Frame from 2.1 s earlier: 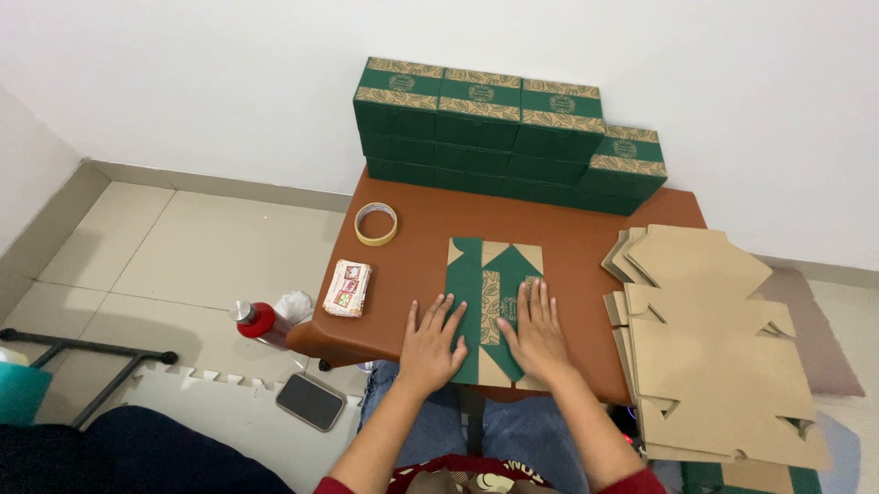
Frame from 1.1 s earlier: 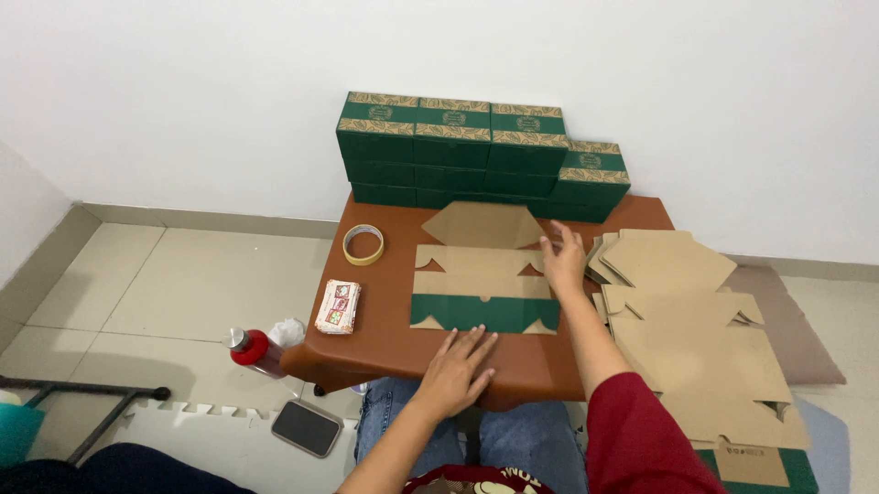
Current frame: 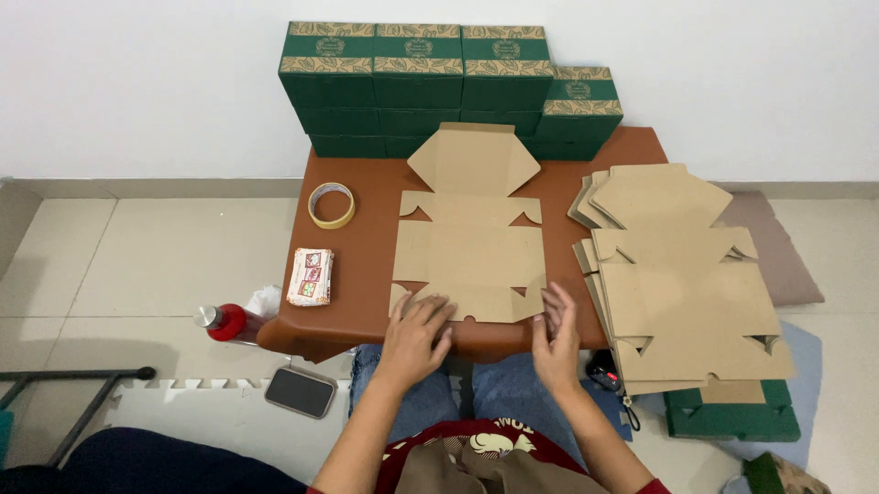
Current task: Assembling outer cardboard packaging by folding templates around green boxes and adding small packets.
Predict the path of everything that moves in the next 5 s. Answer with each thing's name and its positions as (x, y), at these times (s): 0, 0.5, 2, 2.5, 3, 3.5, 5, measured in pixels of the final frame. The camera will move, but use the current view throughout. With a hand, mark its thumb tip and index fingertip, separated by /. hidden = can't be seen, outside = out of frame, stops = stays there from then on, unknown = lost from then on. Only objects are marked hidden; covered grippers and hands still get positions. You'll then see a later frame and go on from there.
left hand: (450, 328)/(456, 308) (473, 332)/(475, 301) (484, 302)/(485, 255) (485, 302)/(485, 278) (485, 303)/(483, 279) (484, 302)/(483, 279) (450, 322)/(441, 296)
right hand: (540, 319)/(556, 283) (509, 317)/(491, 290) (502, 300)/(528, 260) (500, 267)/(489, 244) (495, 248)/(489, 216) (464, 221)/(484, 199) (478, 317)/(489, 280)

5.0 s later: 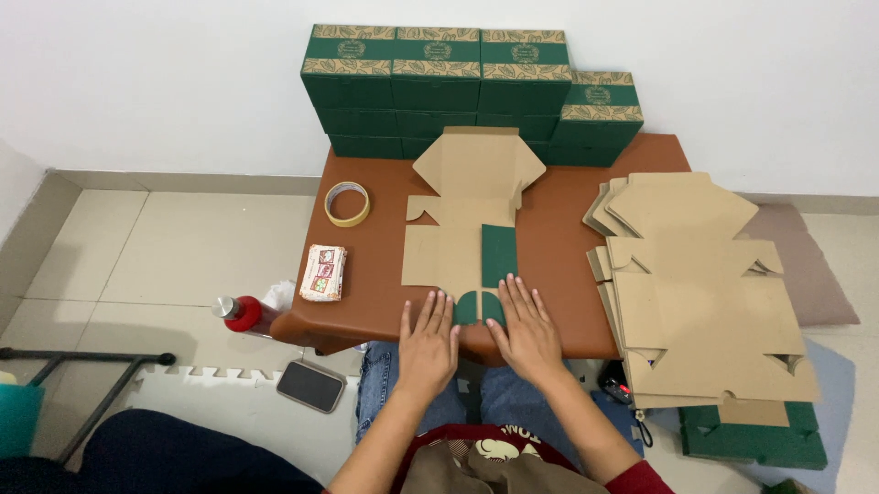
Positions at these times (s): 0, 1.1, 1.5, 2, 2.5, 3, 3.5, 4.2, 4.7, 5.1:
green and kraft folding cardboard box: (467, 240) (478, 237) (479, 236) (479, 235) (476, 271) (477, 273) (476, 272) (477, 270) (486, 266) (483, 262)
left hand: (458, 325)/(451, 298) (460, 282)/(459, 254) (466, 247)/(458, 216) (471, 232)/(458, 207) (464, 260)/(456, 240) (457, 241)/(425, 221) (460, 245)/(453, 214) (463, 233)/(446, 195) (464, 234)/(434, 199) (444, 252)/(402, 236)
right hand: (487, 321)/(500, 285) (488, 322)/(500, 285) (488, 322)/(500, 285) (488, 321)/(500, 284) (508, 342)/(500, 323) (511, 234)/(528, 221) (502, 240)/(502, 214) (515, 168)/(517, 179) (526, 390)/(532, 358) (539, 363)/(543, 341)

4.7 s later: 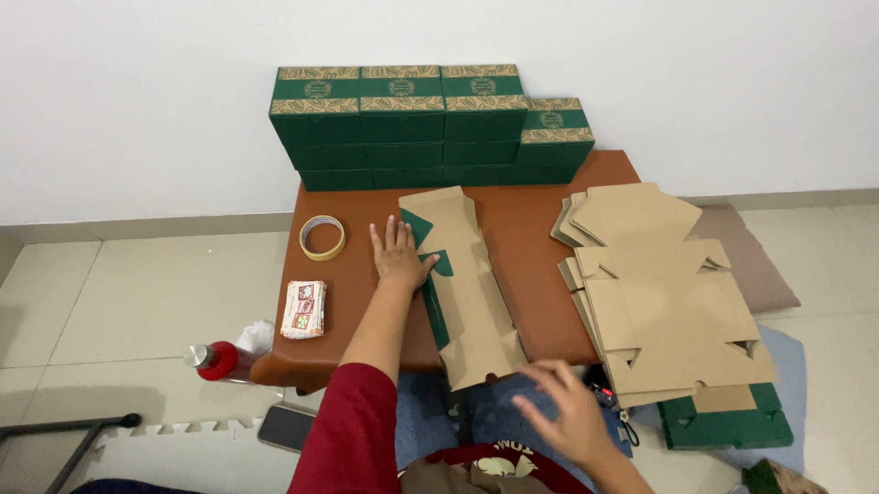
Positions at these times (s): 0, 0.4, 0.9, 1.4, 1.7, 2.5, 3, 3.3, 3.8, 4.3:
left hand: (439, 256)/(407, 225) (421, 275)/(379, 263) (474, 327)/(478, 302) (473, 319)/(476, 322) (472, 319)/(475, 326) (476, 339)/(486, 340) (438, 354)/(443, 336) (462, 384)/(459, 359) (436, 361)/(430, 360) (424, 344)/(418, 355)
right hand: (516, 402)/(518, 369) (524, 374)/(526, 352) (544, 346)/(528, 342) (525, 335)/(524, 336) (518, 333)/(516, 336) (565, 298)/(543, 282) (470, 367)/(463, 361) (481, 316)/(466, 314) (470, 333)/(468, 327) (464, 328)/(470, 331)

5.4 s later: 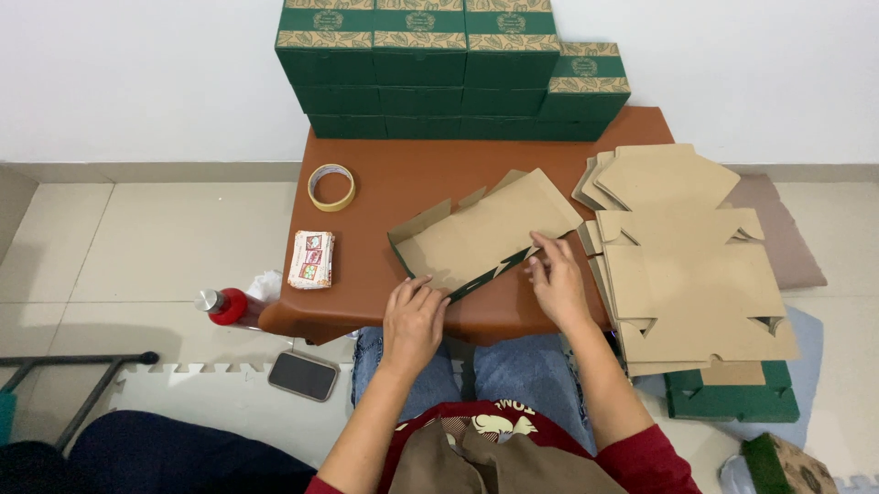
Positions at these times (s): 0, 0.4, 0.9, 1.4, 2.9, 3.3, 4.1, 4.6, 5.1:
green and kraft folding cardboard box: (482, 236) (477, 234) (479, 235) (467, 238) (469, 237) (470, 235) (480, 222) stops
left hand: (446, 302)/(448, 295) (445, 299)/(448, 292) (447, 302)/(454, 296) (427, 288)/(424, 268) (440, 270)/(441, 264) (455, 286)/(458, 275) (440, 285)/(442, 272) (336, 298)/(265, 272) (330, 291)/(293, 267)
right hand: (536, 260)/(531, 236) (506, 281)/(496, 281) (498, 274)/(486, 269) (520, 262)/(500, 262) (478, 292)/(473, 284) (472, 294)/(468, 286) (527, 286)/(521, 280) (326, 296)/(317, 276) (321, 284)/(315, 274)

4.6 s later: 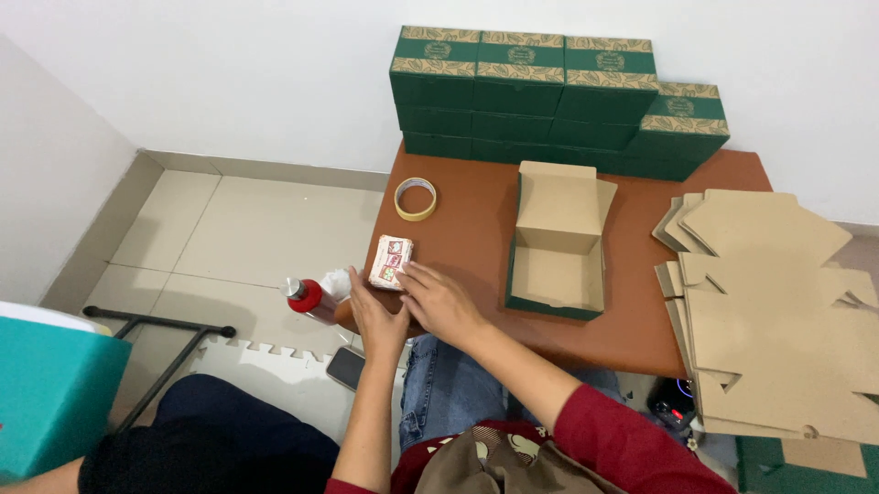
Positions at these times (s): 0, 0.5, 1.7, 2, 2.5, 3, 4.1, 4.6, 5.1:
green and kraft folding cardboard box: (556, 247) (556, 247) (556, 247) (556, 247) (556, 247) (561, 237) (560, 276) (565, 280) (561, 284)
small flat white and red packet: (391, 261) (395, 259) (555, 256) (553, 261) (548, 263) (551, 261) hidden hidden hidden
left hand: (409, 302)/(351, 268) (403, 295)/(374, 267) (531, 265)/(542, 248) (529, 255)/(536, 257) (526, 255)/(529, 257) (512, 202)/(505, 164) (501, 287)/(518, 247) (525, 315)/(518, 252) (517, 312)/(512, 274)
right hand: (403, 298)/(397, 278) (395, 286)/(391, 276) (582, 265)/(578, 248) (567, 262)/(559, 259) (563, 256)/(561, 257) (617, 210)/(630, 180) (617, 302)/(592, 267) (595, 328)/(597, 275) (587, 333)/(603, 284)

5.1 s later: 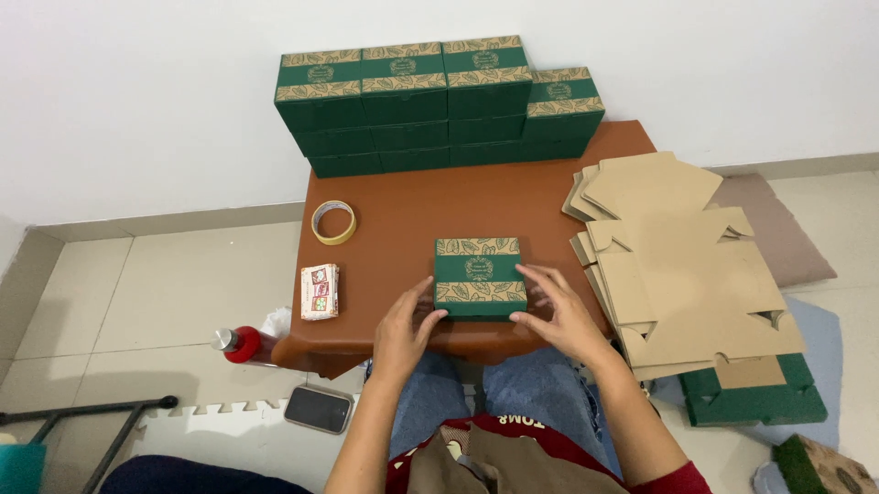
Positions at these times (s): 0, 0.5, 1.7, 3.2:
green and kraft folding cardboard box: (478, 276) (479, 275) (479, 275) (587, 78)
left hand: (444, 313)/(432, 277) (444, 313)/(445, 296) (441, 311)/(441, 304) (551, 126)/(542, 89)
right hand: (512, 317)/(517, 268) (521, 305)/(514, 294) (520, 311)/(514, 307) (626, 116)/(623, 90)

